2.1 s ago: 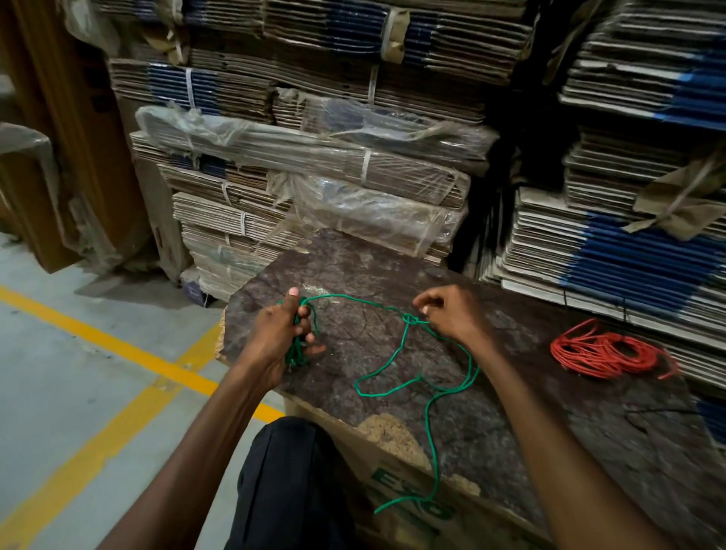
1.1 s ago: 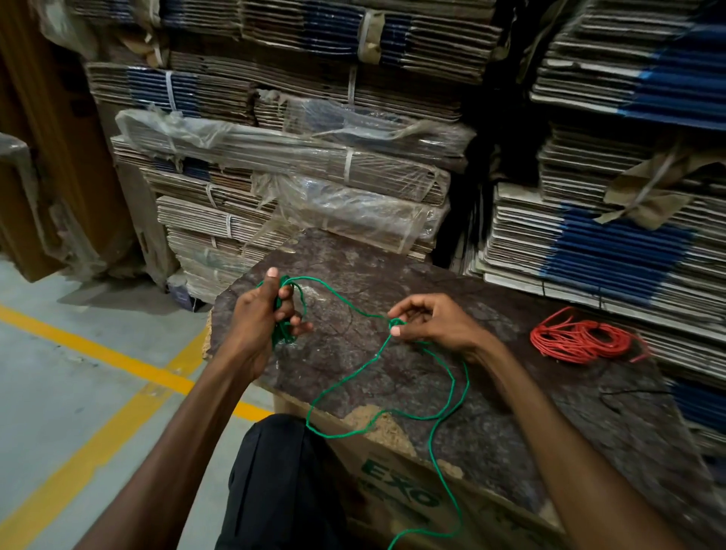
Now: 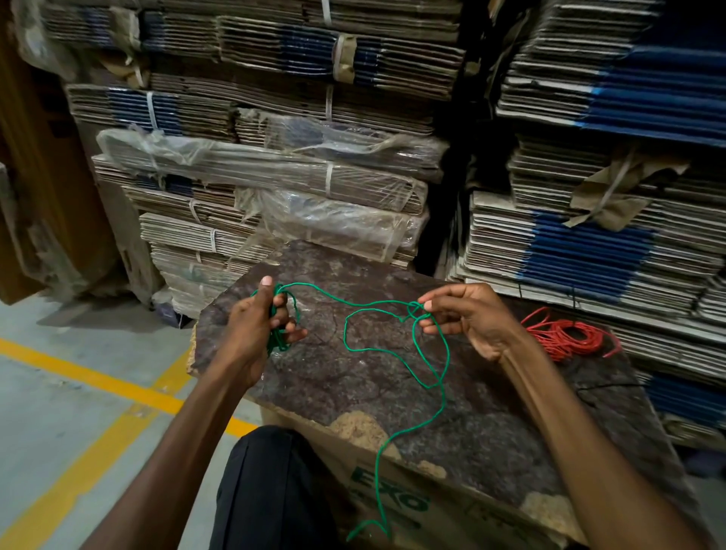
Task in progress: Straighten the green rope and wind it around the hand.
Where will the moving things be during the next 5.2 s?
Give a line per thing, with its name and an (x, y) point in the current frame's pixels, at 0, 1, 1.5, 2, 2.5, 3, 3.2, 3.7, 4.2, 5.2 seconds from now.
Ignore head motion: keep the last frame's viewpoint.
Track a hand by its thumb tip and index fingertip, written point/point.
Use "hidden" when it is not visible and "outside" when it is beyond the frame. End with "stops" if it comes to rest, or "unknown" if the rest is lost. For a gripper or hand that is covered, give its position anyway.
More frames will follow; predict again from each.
green rope: (412, 308) (415, 308) (402, 300) (359, 314) (366, 316) (364, 324) (363, 324) (349, 319) (330, 316) (341, 322)
left hand: (270, 277)/(280, 307) (274, 278)/(284, 307) (260, 275)/(272, 304) (207, 290)/(222, 313) (241, 287)/(251, 315) (237, 288)/(246, 317) (241, 287)/(250, 316) (205, 286)/(221, 311) (188, 290)/(206, 314) (224, 292)/(236, 321)
right hand: (426, 309)/(421, 305) (425, 302)/(436, 292) (477, 290)/(471, 299) (510, 292)/(500, 300) (412, 287)/(410, 276) (384, 303)/(381, 278) (376, 326)/(386, 312) (423, 340)/(433, 336) (451, 321)/(466, 318) (345, 339)/(346, 322)

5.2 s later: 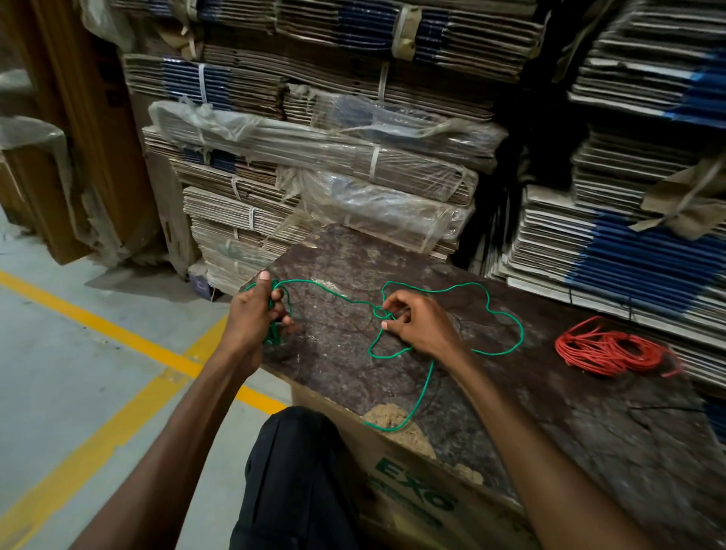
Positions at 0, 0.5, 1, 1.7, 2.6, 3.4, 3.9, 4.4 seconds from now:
green rope: (380, 312) (379, 311) (394, 303) (423, 304) (393, 301) (387, 306) (392, 326) (396, 321)
left hand: (268, 270)/(278, 301) (269, 269)/(280, 298) (271, 269)/(282, 300) (278, 260)/(289, 292) (240, 264)/(252, 293) (247, 263)/(258, 292) (273, 272)/(281, 305) (275, 274)/(284, 308)
right hand: (382, 329)/(384, 311) (381, 315)/(380, 304) (403, 306)/(402, 303) (433, 310)/(425, 294) (499, 309)/(513, 298) (500, 305)/(510, 307) (416, 305)/(415, 294) (388, 334)/(398, 325)

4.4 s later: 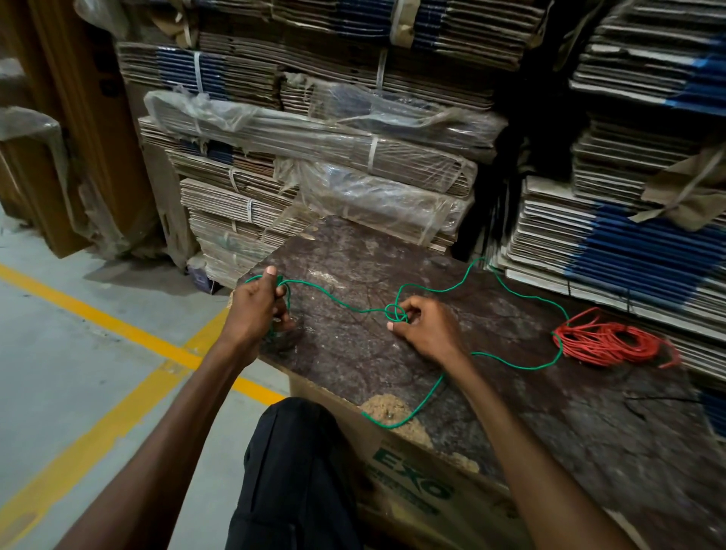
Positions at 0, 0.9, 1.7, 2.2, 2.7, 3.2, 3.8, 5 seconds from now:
green rope: (394, 312) (426, 284) (425, 289) (431, 287) (428, 279) (422, 288) (399, 305) (403, 304)
left hand: (272, 265)/(281, 299) (288, 265)/(296, 296) (287, 265)/(295, 297) (279, 256)/(286, 286) (273, 261)/(281, 289) (261, 257)/(273, 283) (241, 252)/(252, 277) (268, 259)/(278, 287)
right hand: (386, 326)/(396, 316) (433, 305)/(428, 277) (437, 298)/(429, 279) (449, 293)/(453, 278) (458, 273)/(461, 265) (462, 284)/(459, 268) (459, 318)/(455, 297) (442, 303)/(428, 304)

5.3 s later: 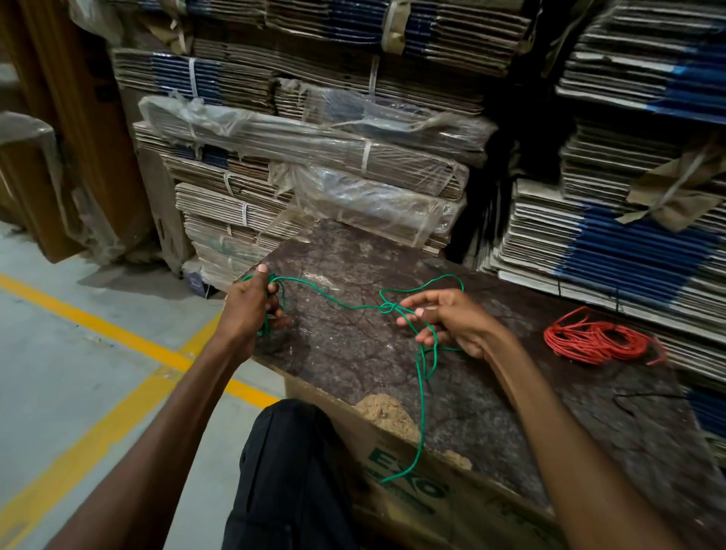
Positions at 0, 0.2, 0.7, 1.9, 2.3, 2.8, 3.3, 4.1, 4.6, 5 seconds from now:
green rope: (388, 307) (399, 301) (382, 301) (383, 269) (397, 274) (399, 302) (371, 284) (334, 291) (346, 295) (342, 282)
left hand: (264, 262)/(275, 292) (266, 263)/(276, 294) (229, 255)/(244, 280) (264, 265)/(272, 297) (253, 260)/(262, 290) (236, 253)/(246, 282) (201, 259)/(216, 283) (229, 260)/(238, 292) (225, 258)/(238, 292) (191, 258)/(210, 283)
right hand: (417, 314)/(403, 307) (427, 323)/(409, 297) (444, 323)/(446, 319) (387, 281)/(391, 271) (400, 284)/(398, 273) (425, 328)/(422, 327) (510, 303)/(509, 305) (369, 284)/(369, 278) (368, 301)/(372, 299) (483, 305)/(489, 295)

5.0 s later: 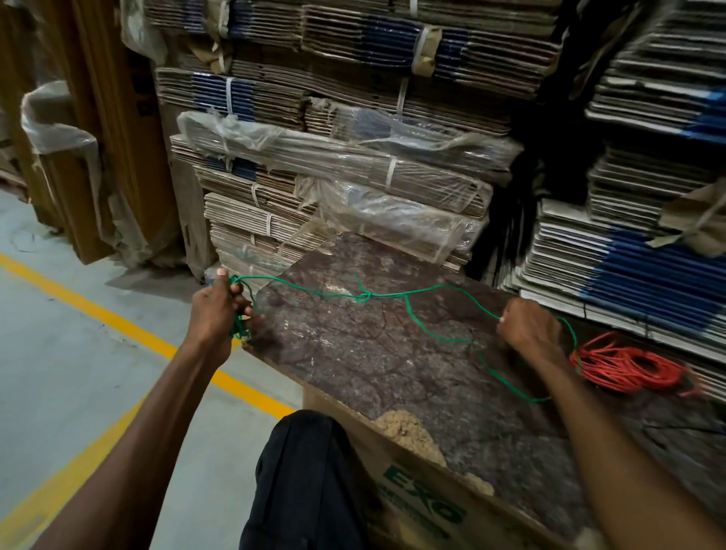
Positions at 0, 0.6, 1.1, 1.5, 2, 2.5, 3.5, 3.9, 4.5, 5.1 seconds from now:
green rope: (365, 296) (364, 314) (366, 332) (367, 315) (360, 301) (361, 307) (392, 304) (409, 310) (414, 324) (413, 317)
left hand: (223, 267)/(240, 292) (256, 271)/(264, 302) (239, 271)/(252, 303) (252, 275)/(262, 307) (261, 277)/(269, 310) (261, 277)/(269, 310) (263, 273)/(275, 309) (283, 275)/(293, 309) (295, 277)/(304, 312) (294, 277)/(304, 309)
right hand: (506, 325)/(512, 315) (400, 305)/(387, 290) (437, 328)/(437, 317) (409, 273)/(411, 276) (371, 311)/(381, 311) (371, 287)/(368, 283) (391, 308)/(400, 304) (418, 311)/(412, 283) (427, 329)/(414, 310) (420, 317)/(424, 315)

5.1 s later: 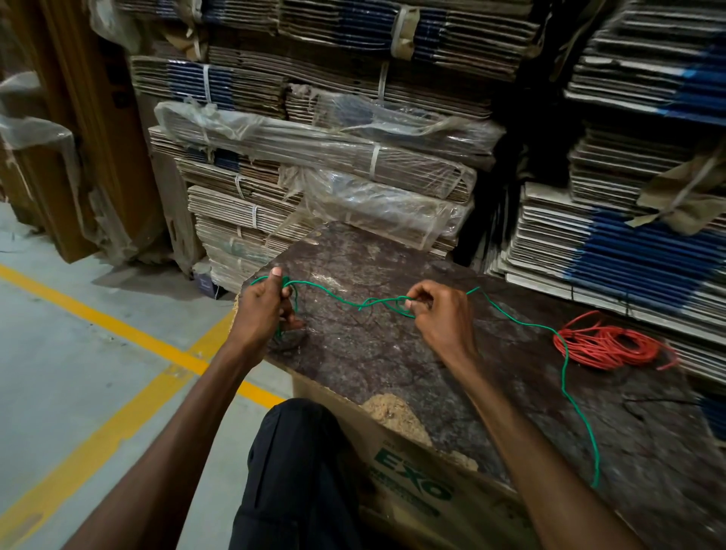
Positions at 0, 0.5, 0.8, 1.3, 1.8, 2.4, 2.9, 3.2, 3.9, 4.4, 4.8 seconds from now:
green rope: (397, 303) (390, 304) (386, 306) (413, 287) (427, 281) (445, 286) (450, 276) (467, 277) (438, 279) (443, 288) (435, 290)
left hand: (277, 266)/(287, 298) (278, 265)/(288, 298) (275, 266)/(285, 298) (279, 264)/(289, 297) (287, 262)/(296, 293) (304, 267)/(312, 298) (303, 267)/(313, 294) (315, 274)/(320, 299) (304, 270)/(310, 298) (301, 270)/(308, 299) (279, 263)/(289, 290)
right hand: (405, 303)/(408, 300) (391, 312)/(411, 315) (387, 316)/(414, 322) (417, 284)/(427, 281) (434, 274)/(438, 277) (453, 270)/(456, 272) (475, 258)/(472, 263) (501, 255)/(500, 264) (446, 286)/(451, 265) (466, 278)/(461, 279) (484, 284)/(485, 281)

